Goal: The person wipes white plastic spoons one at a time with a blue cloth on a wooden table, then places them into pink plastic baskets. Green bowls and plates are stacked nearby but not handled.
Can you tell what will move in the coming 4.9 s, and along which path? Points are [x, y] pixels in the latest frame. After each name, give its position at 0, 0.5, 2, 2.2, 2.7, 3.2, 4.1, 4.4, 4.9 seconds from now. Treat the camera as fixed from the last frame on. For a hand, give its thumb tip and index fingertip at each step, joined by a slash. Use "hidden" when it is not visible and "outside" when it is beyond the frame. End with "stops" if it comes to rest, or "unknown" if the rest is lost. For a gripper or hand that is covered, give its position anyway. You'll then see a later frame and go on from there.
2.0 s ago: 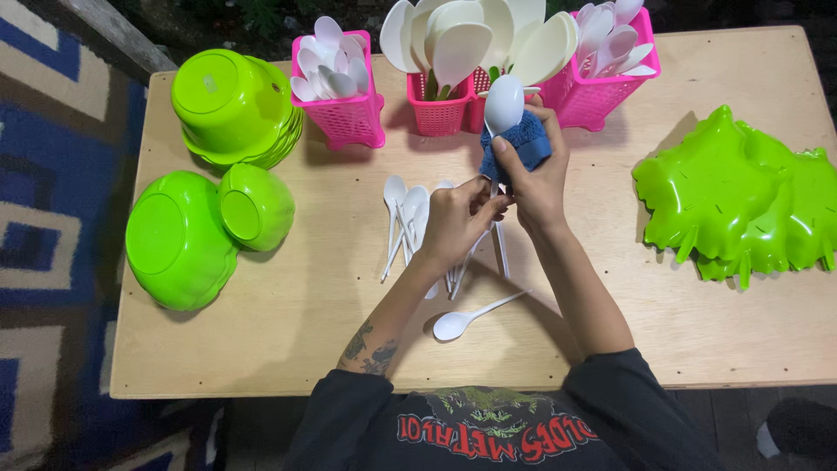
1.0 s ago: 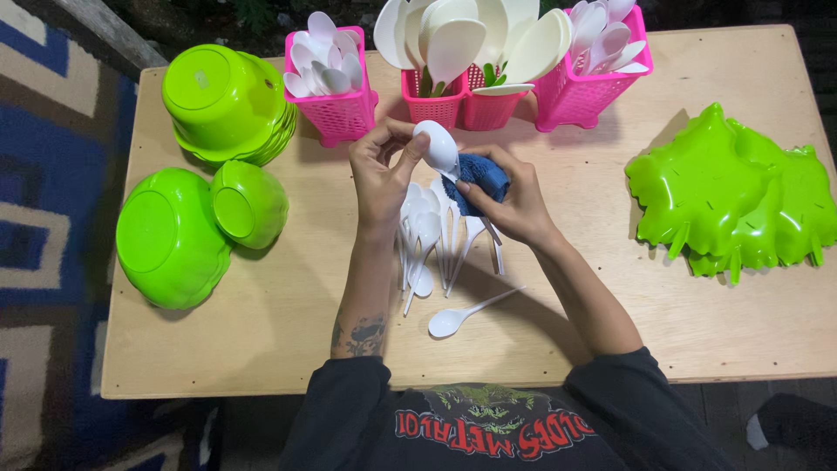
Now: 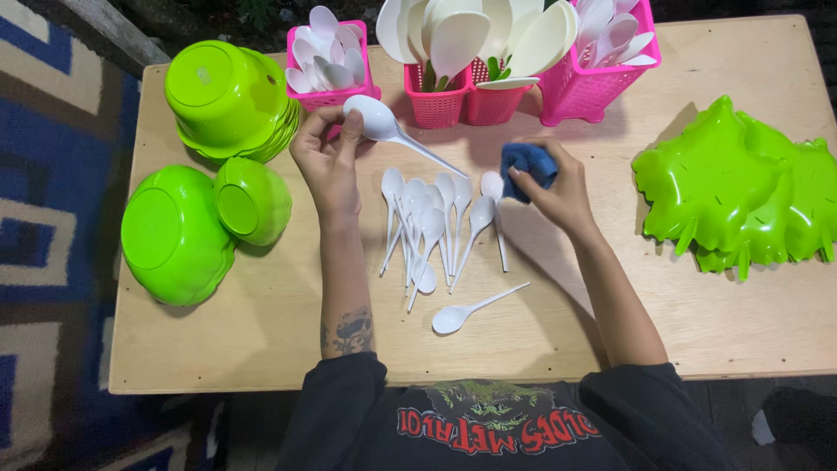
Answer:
blue cloth: [527, 166] [572, 148] [563, 149] [540, 158] [540, 161] [541, 160] [516, 159] [482, 142] [502, 125]
white plastic spoon: [399, 135] [485, 75] hidden hidden hidden hidden hidden hidden hidden
white plastic spoon: hidden hidden hidden hidden hidden [415, 222] [487, 162] [513, 127] [483, 131]
left hand: [358, 113]/[357, 114] [464, 50]/[456, 47] [489, 144]/[480, 143] [465, 178]/[453, 176] [452, 197]/[439, 187] [438, 203]/[430, 196] [450, 151]/[445, 156] [454, 146]/[451, 152] [441, 139]/[435, 146]
right hand: [513, 173]/[521, 146] [561, 156]/[572, 131] [549, 157]/[563, 126] [528, 166]/[538, 137] [528, 169]/[538, 142] [527, 169]/[536, 140] [507, 168]/[509, 133] [487, 164]/[481, 136] [504, 147]/[502, 113]

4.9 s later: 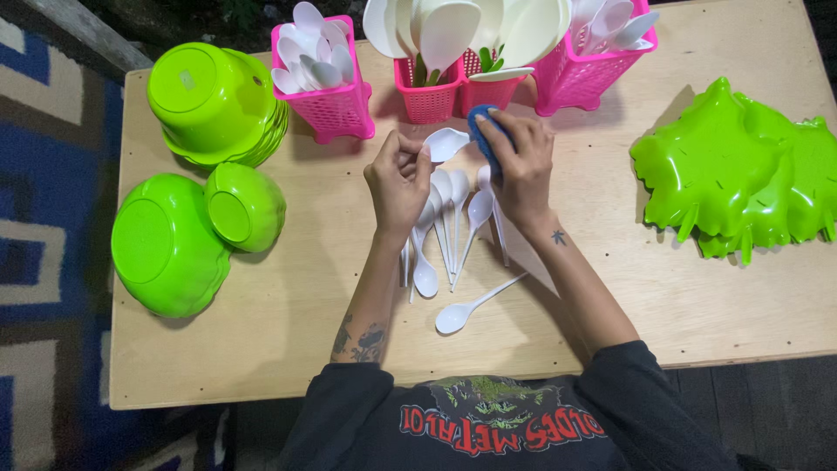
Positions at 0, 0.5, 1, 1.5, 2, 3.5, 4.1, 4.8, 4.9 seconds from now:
blue cloth: [484, 131] [461, 154] [429, 154] [438, 139] [389, 126] [499, 134] [486, 137] [494, 158] [493, 162]
white plastic spoon: [466, 137] [448, 158] [454, 146] [463, 155] [452, 153] [549, 107] [525, 111] [527, 120] [528, 120]
left hand: [423, 147]/[417, 155] [440, 146]/[437, 137] [413, 138]/[410, 106] [459, 150]/[443, 118] [406, 120]/[385, 92] [492, 152]/[513, 112] [486, 155]/[482, 105] [500, 172]/[500, 130] [501, 175]/[501, 133]
right hand: [487, 153]/[482, 118] [464, 173]/[466, 121] [473, 171]/[468, 132] [470, 165]/[469, 156] [468, 173]/[464, 162] [582, 109]/[566, 68] [540, 106]/[527, 64] [553, 103]/[528, 79] [558, 101]/[531, 78]

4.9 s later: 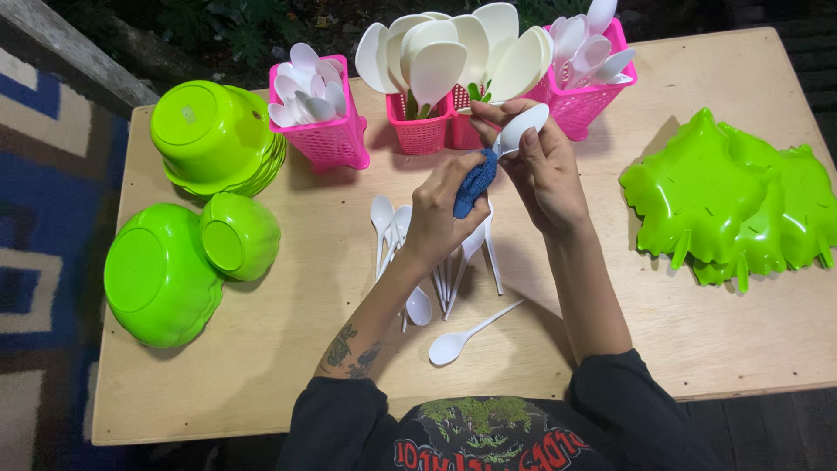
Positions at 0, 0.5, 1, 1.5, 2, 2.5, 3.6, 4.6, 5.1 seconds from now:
blue cloth: [475, 183] [452, 208] [435, 208] [427, 132] [341, 123] [355, 132] [343, 144] [399, 157] [392, 156]
white plastic spoon: [505, 144] [506, 137] [528, 99] [467, 165] [598, 64] [603, 28] hidden hidden hidden
white plastic spoon: [490, 245] [490, 245] [490, 245] [490, 245] [490, 245] [490, 245] [488, 228] [430, 138] [427, 169]
left hand: [483, 195]/[481, 156] [467, 202]/[466, 180] [452, 198]/[450, 179] [443, 147]/[446, 120] [362, 122]/[344, 98] [374, 131]/[356, 106] [343, 132]/[336, 109] [366, 149]/[380, 118] [399, 134]/[403, 116]
right hand: [532, 126]/[506, 105] [544, 132]/[528, 84] [515, 129]/[507, 94] [469, 185]/[460, 169] [582, 69]/[603, 52] [588, 42]/[622, 17] [493, 248]/[507, 244] [451, 173]/[449, 171] [440, 196]/[446, 193]

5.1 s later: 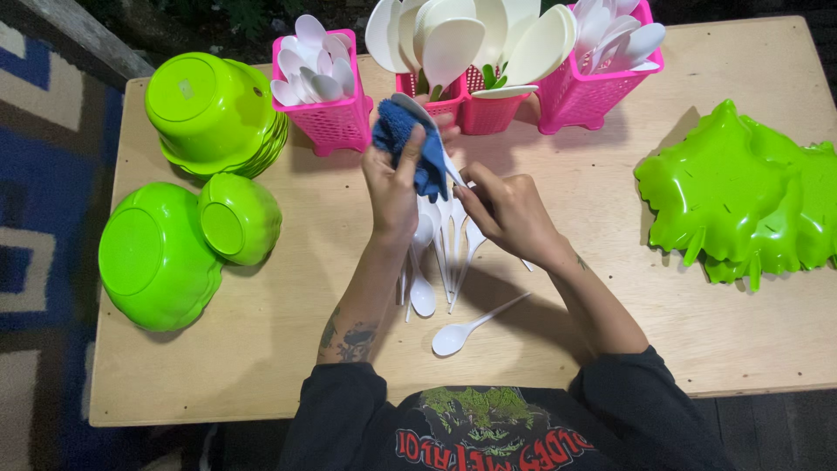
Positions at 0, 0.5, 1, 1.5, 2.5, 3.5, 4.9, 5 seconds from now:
blue cloth: [411, 147] [390, 130] [398, 146] [484, 159] [517, 153] [534, 138] [520, 153] [559, 127]
white plastic spoon: [447, 162] [448, 159] [453, 146] [506, 109] [539, 112] [545, 110] [546, 123] [526, 130]
left hand: [420, 124]/[424, 105] [400, 123]/[376, 71] [433, 133]/[428, 122] [501, 202]/[479, 126] [464, 159]/[470, 119] [464, 162]/[482, 124] [449, 151]/[478, 130] [439, 148]/[472, 128]
right hand: [458, 191]/[465, 188] [469, 193]/[471, 195] [478, 172]/[489, 142] [476, 179]/[493, 138] [499, 170]/[502, 129] [514, 152]/[516, 118] [509, 157]/[507, 136] [550, 136]/[548, 109]

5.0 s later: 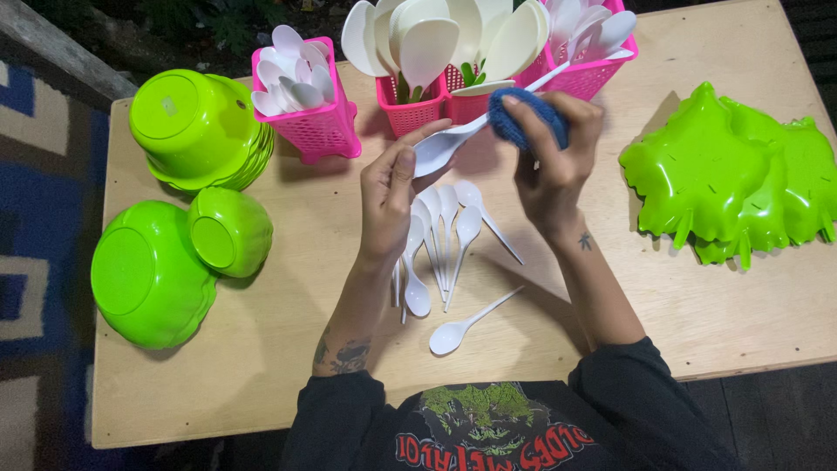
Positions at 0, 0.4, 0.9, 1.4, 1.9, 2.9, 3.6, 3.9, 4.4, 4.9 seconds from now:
blue cloth: [527, 119] [470, 153] [478, 164] [529, 114] [480, 157] [532, 116] [511, 129] [480, 153] [492, 145] [515, 137]
white plastic spoon: [481, 122] [479, 114] [500, 118] [459, 105] [472, 122] [467, 122] [466, 118] [465, 115] [491, 122] [473, 131]
left hand: [410, 147]/[442, 126] [422, 149]/[444, 119] [436, 162]/[454, 120] [386, 154]/[404, 151] [409, 155]/[443, 139] [395, 150]/[434, 133] [395, 148]/[428, 120] [396, 147]/[431, 119] [410, 159]/[458, 142] [398, 149]/[434, 132]
right hand: [520, 129]/[513, 102] [466, 167]/[453, 140] [461, 176]/[457, 151] [514, 123]/[522, 82] [464, 172]/[464, 137] [525, 129]/[517, 97] [509, 146]/[494, 112] [463, 167]/[459, 141] [482, 157]/[471, 126] [516, 152]/[500, 126]

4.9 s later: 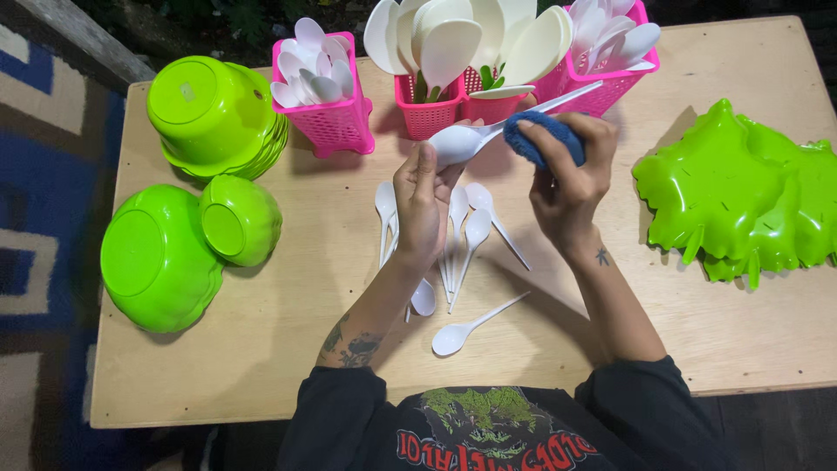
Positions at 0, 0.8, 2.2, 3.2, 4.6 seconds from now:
blue cloth: [543, 137] [528, 132] [550, 135] [608, 111] [526, 119]
white plastic spoon: [500, 128] [489, 124] [501, 147] [451, 138] [470, 128]
left hand: [423, 143]/[459, 127] [427, 148]/[461, 132] [430, 162]/[462, 153] [403, 136]/[422, 130] [436, 151]/[453, 122]
right hand: [541, 153]/[529, 125] [523, 157]/[514, 118] [526, 130]/[538, 114] [580, 129]/[600, 93] [527, 142]/[515, 96]

